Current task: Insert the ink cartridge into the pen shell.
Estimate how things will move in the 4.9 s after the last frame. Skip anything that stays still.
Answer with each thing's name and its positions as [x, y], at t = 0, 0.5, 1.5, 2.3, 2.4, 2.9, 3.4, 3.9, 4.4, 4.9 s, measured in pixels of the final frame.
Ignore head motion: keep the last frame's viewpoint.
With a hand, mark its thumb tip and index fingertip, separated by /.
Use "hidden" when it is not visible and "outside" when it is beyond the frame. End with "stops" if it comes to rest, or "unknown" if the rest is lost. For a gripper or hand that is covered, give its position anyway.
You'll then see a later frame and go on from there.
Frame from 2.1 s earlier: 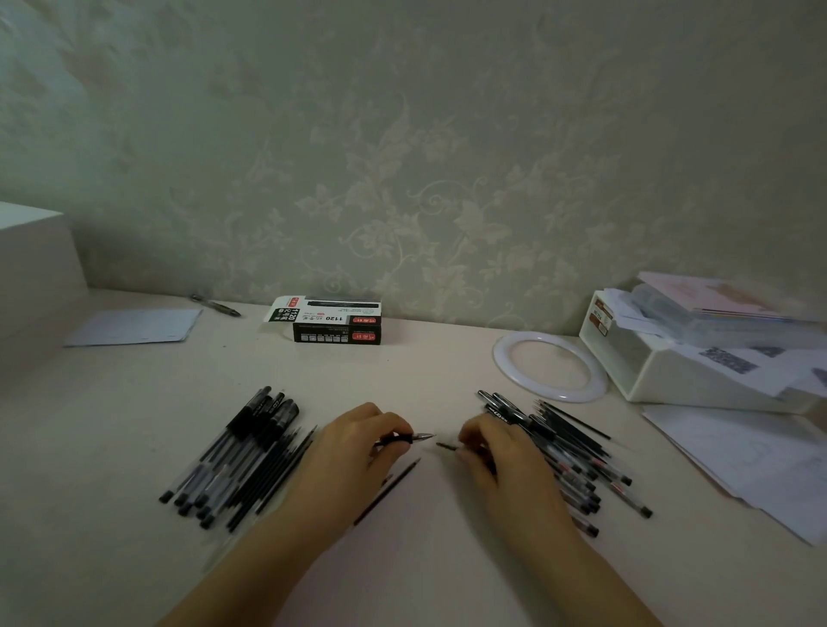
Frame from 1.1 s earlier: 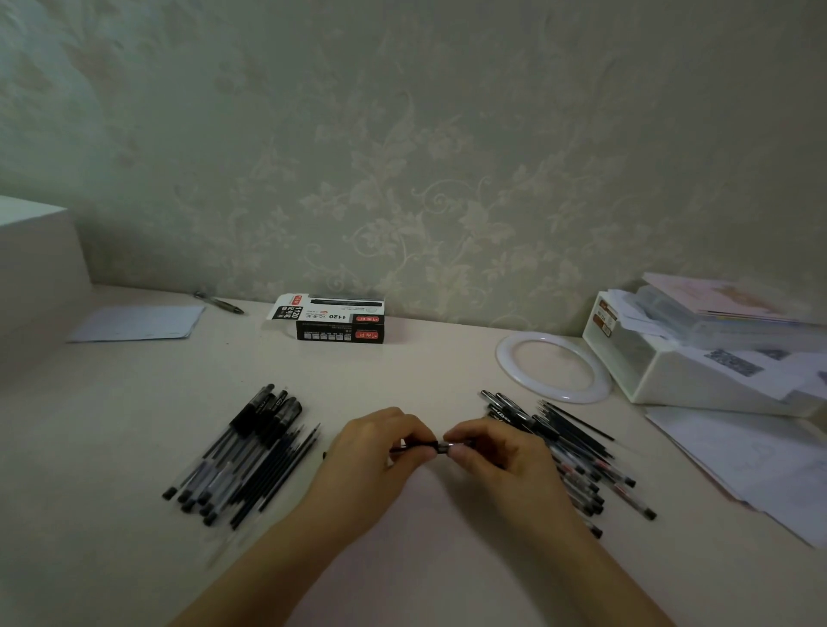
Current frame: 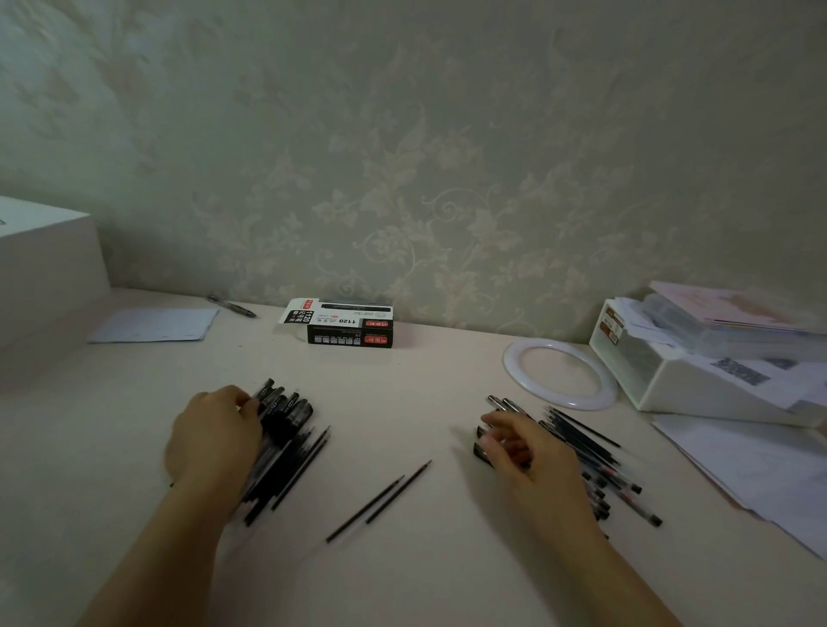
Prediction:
clear gel pen with black grip: [243, 408] [236, 418] [222, 438] stops
clear gel pen with black grip: hidden [515, 468] [430, 452] [396, 423] [398, 425] [413, 447] [420, 447] [420, 447] [419, 449] [409, 443]
clear pen cap with black clip: hidden [485, 453] [455, 438] [485, 423] [470, 439] [465, 452] stops
silver cone pen tip: hidden hidden hidden [424, 408] [427, 412] [446, 441] [457, 446] [455, 445] [456, 448] [488, 430]
left hand: [246, 397]/[244, 404] [256, 397]/[236, 404] [453, 447]/[454, 446] [434, 425]/[403, 423] [424, 425]/[404, 425] [433, 442]/[427, 441] [442, 443]/[446, 445] [442, 442]/[444, 444] [445, 445]/[447, 448] [433, 436]/[436, 442]
right hand: [482, 443]/[478, 424] [487, 461]/[502, 465] [453, 438]/[449, 442] [488, 429]/[493, 427] [478, 450]/[480, 444] [460, 440]/[464, 433] [452, 450]/[449, 438] [454, 445]/[455, 428] [452, 440]/[454, 442] [484, 434]/[483, 428]

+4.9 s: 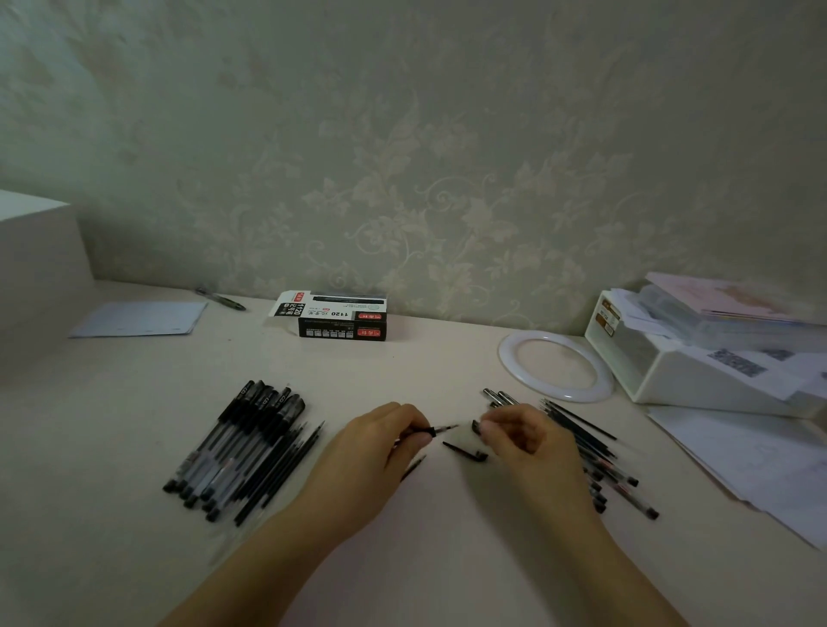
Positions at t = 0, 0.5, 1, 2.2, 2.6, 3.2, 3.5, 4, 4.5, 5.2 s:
clear gel pen with black grip: [403, 438] [405, 438] [410, 441] [385, 440] [376, 443] [392, 456] [389, 447] [390, 403] [401, 446] [413, 449]
silver cone pen tip: [483, 424] hidden hidden [460, 463] stops
thin ink cartridge: [445, 428] [444, 428] [454, 424] [562, 411] [558, 409] hidden hidden hidden hidden hidden
thin black ink cartridge: [412, 469] [412, 469] [412, 469] [412, 469] [412, 469] [413, 459] [411, 453] [389, 471] [493, 419] [505, 415]
left hand: [427, 430]/[430, 436] [426, 431]/[427, 435] [440, 434]/[447, 426] [409, 432]/[412, 424] [417, 456]/[394, 442] [407, 447]/[394, 446] [409, 440]/[387, 436] [426, 385]/[414, 408] [433, 422]/[438, 429] [444, 438]/[455, 440]
right hand: [479, 428]/[478, 422] [462, 450]/[450, 435] [465, 421]/[451, 416] [584, 432]/[568, 423] [577, 423]/[568, 421] [478, 433]/[471, 425] [471, 440]/[465, 432] [400, 473]/[398, 467] [486, 414]/[475, 428] [511, 405]/[498, 415]

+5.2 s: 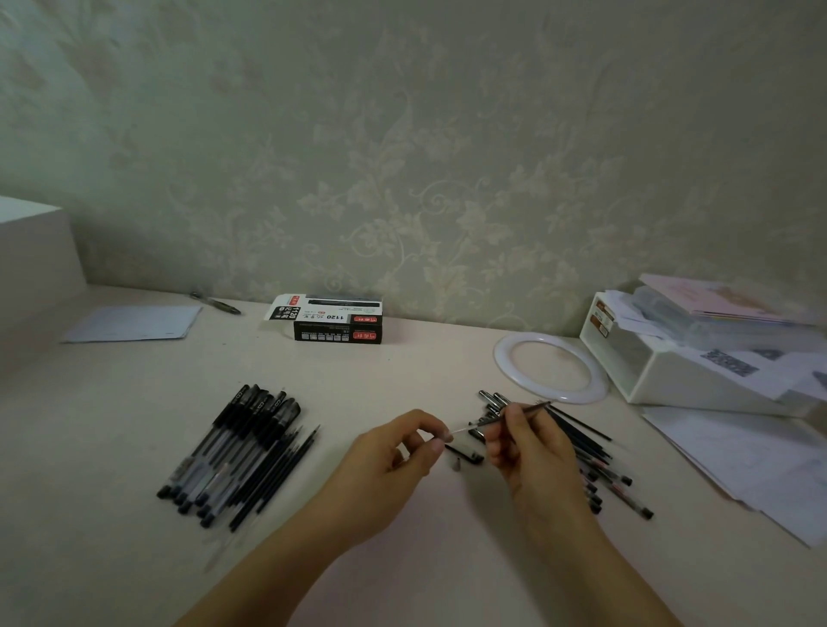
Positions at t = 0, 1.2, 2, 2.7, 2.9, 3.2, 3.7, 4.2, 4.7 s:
clear gel pen with black grip: [408, 452] [404, 460] [411, 453] [411, 452] [414, 454] [406, 473] [370, 457] [368, 453] [406, 452]
clear pen cap with black clip: [465, 455] [465, 455] [465, 455] [465, 455] [465, 455] [465, 455] [450, 457] [425, 458] [441, 449]
silver cone pen tip: [456, 465] [447, 445] [448, 449] [446, 448] [451, 451] [448, 478] [407, 462] [404, 455] hidden
thin black ink cartridge: hidden hidden hidden [426, 490] [426, 490] [414, 474] [393, 444] [355, 433] [355, 433]
left hand: [440, 441]/[451, 442] [437, 453]/[450, 447] [439, 455]/[447, 449] [439, 453]/[449, 446] [442, 458]/[448, 449] [454, 491]/[441, 466] [378, 450]/[392, 438] [368, 439]/[386, 432] [428, 451]/[429, 452]
right hand: [507, 407]/[493, 418] [456, 446]/[449, 442] [446, 445]/[451, 462] [448, 441]/[450, 459] [451, 441]/[459, 465] [471, 428]/[474, 437] [463, 458]/[464, 458] [442, 455]/[432, 446] [453, 451]/[450, 442]

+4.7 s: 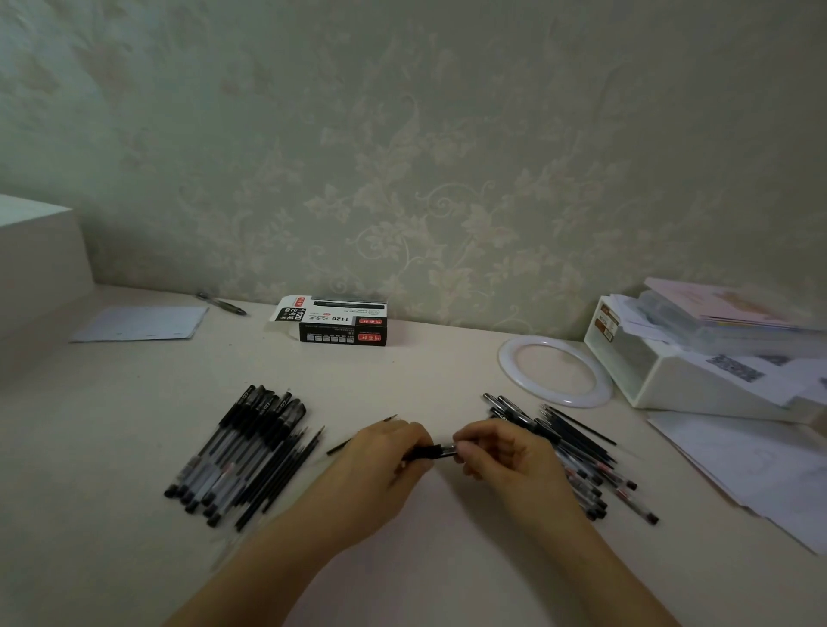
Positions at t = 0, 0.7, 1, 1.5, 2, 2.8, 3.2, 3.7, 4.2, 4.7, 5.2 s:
clear gel pen with black grip: [412, 454] [427, 455] [382, 405] [272, 409] [270, 413] [266, 421] [266, 421] [266, 421] hidden hidden hidden
clear pen cap with black clip: [447, 451] [449, 454] [413, 387] [290, 396] stops
clear gel pen with black grip: hidden hidden hidden hidden [508, 449] [457, 453] [428, 459] [419, 455] [402, 440] [419, 456] [427, 448]
clear pen cap with black clip: hidden hidden hidden hidden [486, 435] [480, 399] [459, 446] [454, 442] [447, 465] hidden hidden
silver cone pen tip: hidden hidden hidden hidden hidden hidden hidden hidden [432, 427] [453, 451] [454, 447]
left hand: [433, 453]/[434, 454] [437, 444]/[432, 448] [393, 402]/[390, 403] [272, 404]/[268, 402] [368, 406]/[365, 391] [464, 454]/[460, 435] [443, 458]/[451, 451] [455, 450]/[453, 443] [417, 437]/[417, 435] [443, 458]/[439, 446] [439, 448]/[443, 457]
right hand: [458, 453]/[455, 444] [458, 455]/[453, 444] [460, 438]/[464, 415] [458, 444]/[457, 426] [496, 441]/[499, 441] [464, 429]/[456, 441] [457, 437]/[456, 443] [458, 436]/[457, 448] [449, 469]/[458, 472] [453, 443]/[454, 457] [453, 453]/[449, 436]

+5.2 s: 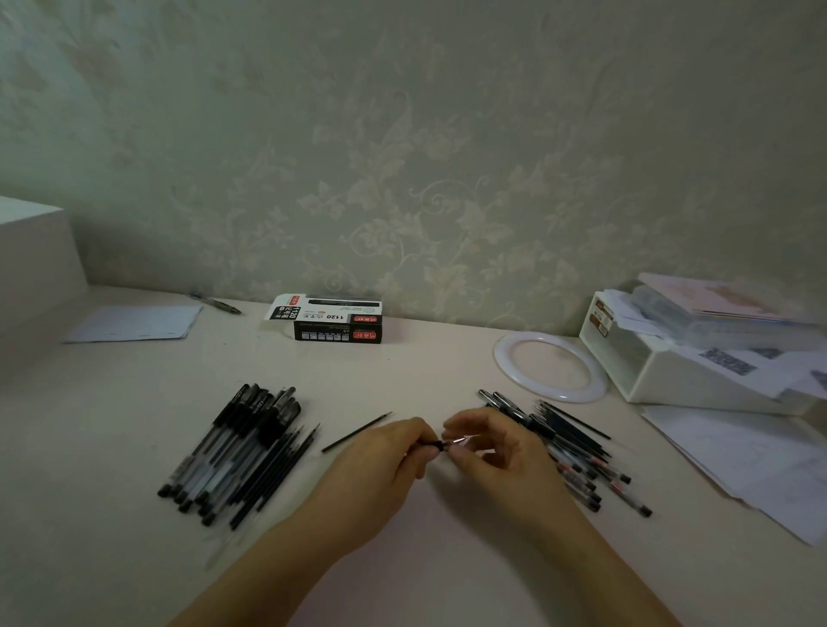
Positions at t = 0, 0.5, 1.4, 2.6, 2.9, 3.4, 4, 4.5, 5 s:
thin black ink cartridge: [355, 432] [355, 432] [355, 432] [355, 432] [355, 432] [355, 432] [359, 431] [442, 417] [509, 415]
clear gel pen with black grip: [421, 445] [422, 446] [412, 453] [421, 445] [424, 444] [402, 449] [336, 419] [396, 425] [408, 446]
silver cone pen tip: [448, 443] [447, 446] [457, 439] [450, 470] stops
thin ink cartridge: hidden hidden [447, 443] [467, 423] [481, 416] [565, 417] hidden hidden hidden
left hand: [433, 444]/[438, 454] [437, 448]/[440, 454] [443, 454]/[447, 442] [435, 448]/[464, 419] [436, 449]/[465, 419] [420, 446]/[438, 429] [353, 424]/[341, 407] [418, 422]/[411, 424] [436, 441]/[437, 444]
right hand: [447, 449]/[444, 432] [446, 439]/[448, 425] [458, 438]/[454, 434] [492, 411]/[476, 412] [474, 423]/[465, 418] [577, 428]/[569, 424] [526, 426]/[519, 421] [456, 433]/[453, 421] [519, 403]/[500, 410]

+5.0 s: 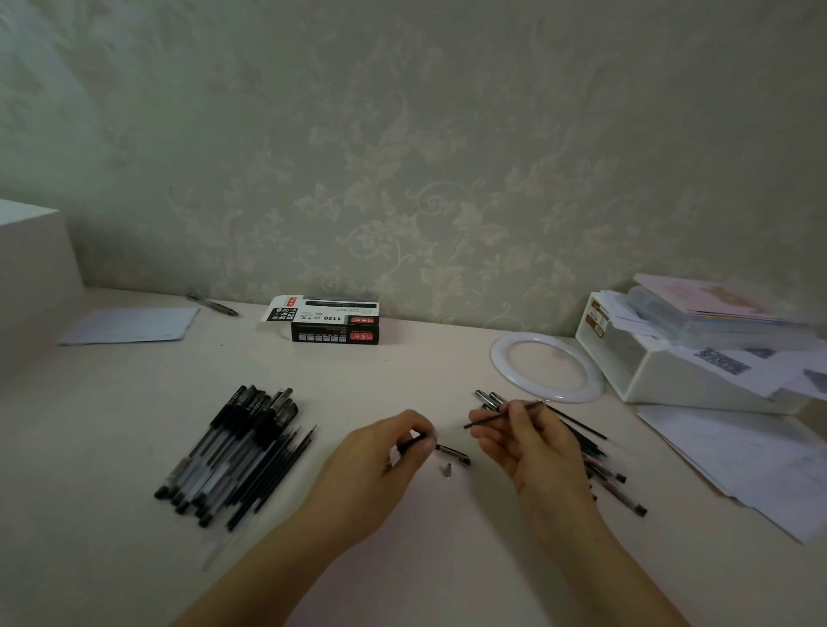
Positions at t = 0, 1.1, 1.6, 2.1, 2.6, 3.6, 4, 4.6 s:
thin black ink cartridge: [503, 415] [429, 439] hidden hidden hidden hidden hidden hidden
clear pen cap with black clip: [454, 454] [454, 454] [454, 454] [454, 454] [454, 454] [454, 454] [457, 446] [434, 452]
silver cone pen tip: [446, 469] [447, 461] [453, 444] [447, 450] [447, 455] [445, 445] [428, 442] hidden
left hand: [432, 441]/[433, 444] [431, 443]/[442, 434] [434, 452]/[450, 446] [436, 458]/[444, 455] [439, 463]/[445, 457] [430, 452]/[432, 450] [414, 443]/[419, 443] [424, 455]/[416, 451]
right hand: [515, 403]/[496, 411] [444, 462]/[443, 466] [456, 440]/[452, 435] [447, 443]/[447, 464] [444, 444]/[453, 476] [461, 428]/[458, 453] [460, 455]/[458, 454] [448, 457]/[438, 450]

